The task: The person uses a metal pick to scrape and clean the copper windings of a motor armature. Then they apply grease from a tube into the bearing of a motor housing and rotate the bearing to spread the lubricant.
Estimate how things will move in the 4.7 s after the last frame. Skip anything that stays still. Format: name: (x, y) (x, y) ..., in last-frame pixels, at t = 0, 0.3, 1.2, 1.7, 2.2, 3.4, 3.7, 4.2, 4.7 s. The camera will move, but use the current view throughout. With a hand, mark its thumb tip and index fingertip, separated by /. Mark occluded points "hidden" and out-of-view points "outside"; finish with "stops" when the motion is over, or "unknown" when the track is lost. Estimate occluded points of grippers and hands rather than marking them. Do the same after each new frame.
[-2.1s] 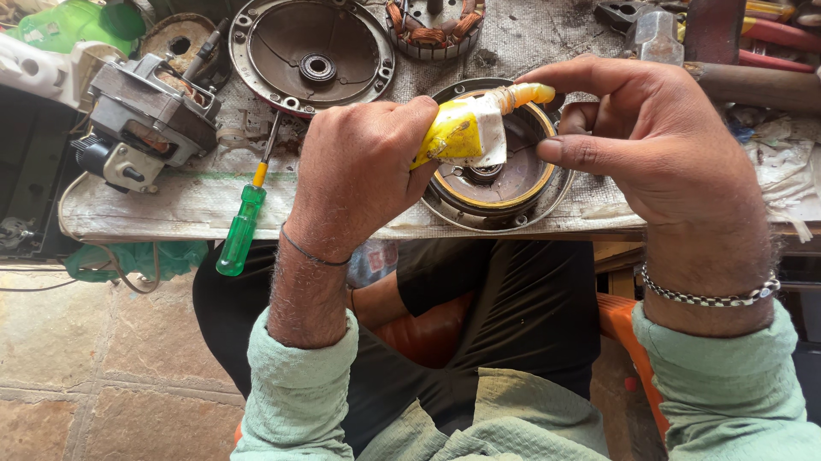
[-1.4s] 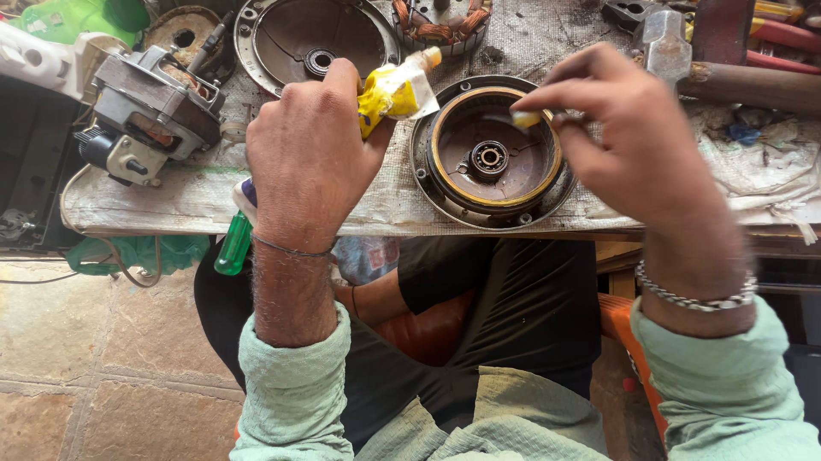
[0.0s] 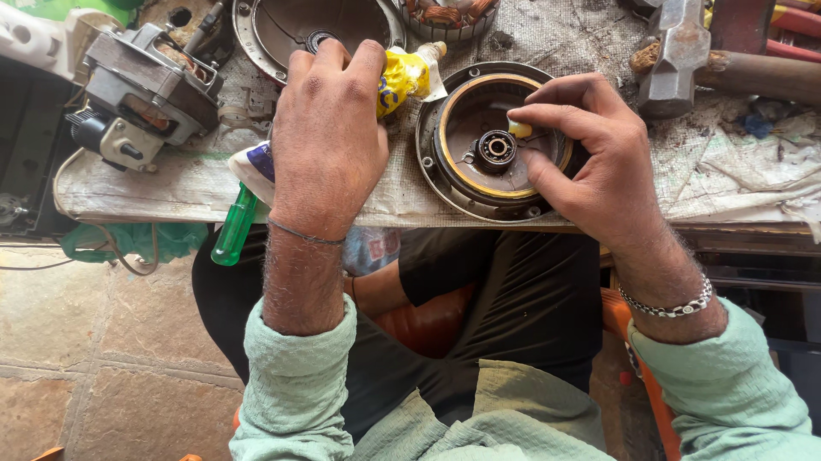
yellow and blue grease tube: (391, 83) (359, 57) (305, 114) stops
left hand: (364, 119)/(369, 57) (337, 79)/(338, 25) (457, 110)/(411, 121) (461, 114)/(409, 118) (458, 117)/(410, 120) (464, 113)/(414, 111) (466, 114)/(418, 116) (469, 112)/(421, 115) (465, 105)/(420, 112)
right hand: (533, 154)/(517, 118) (527, 156)/(518, 107) (541, 183)/(496, 135) (530, 184)/(493, 140) (523, 175)/(491, 156) (502, 265)/(507, 138) (526, 258)/(511, 140) (534, 274)/(504, 146) (550, 280)/(498, 161)

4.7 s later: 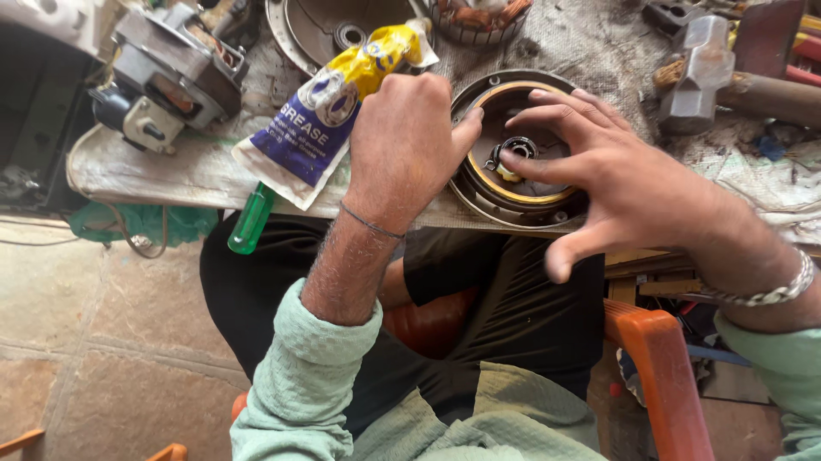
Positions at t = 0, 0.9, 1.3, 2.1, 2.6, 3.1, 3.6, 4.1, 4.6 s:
left hand: (482, 109)/(436, 113) (525, 139)/(480, 85) (541, 241)/(500, 180) (546, 238)/(504, 182) stops
right hand: (557, 288)/(511, 166) (528, 259)/(539, 126) (532, 275)/(523, 145) (544, 276)/(536, 138) (565, 250)/(555, 127) (544, 261)/(535, 127) (566, 277)/(552, 140) (557, 273)/(551, 143) (559, 273)/(545, 137)

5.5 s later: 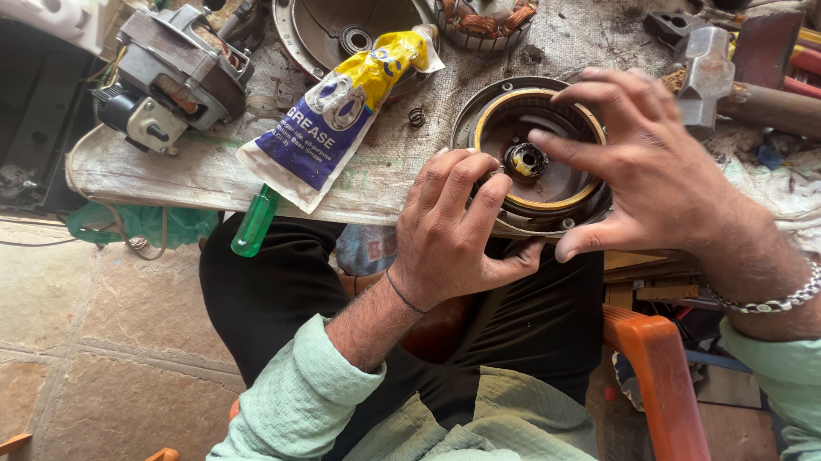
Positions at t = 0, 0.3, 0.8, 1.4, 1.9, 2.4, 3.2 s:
left hand: (536, 238)/(504, 179) (532, 238)/(504, 177) (534, 240)/(505, 178) (529, 236)/(499, 169) (492, 223)/(499, 170) (553, 246)/(506, 181) (547, 234)/(507, 178)
right hand: (556, 262)/(546, 145) (552, 278)/(529, 152) (546, 288)/(525, 157) (576, 291)/(521, 167) (555, 265)/(547, 156) (554, 287)/(527, 153) (566, 269)/(531, 141)

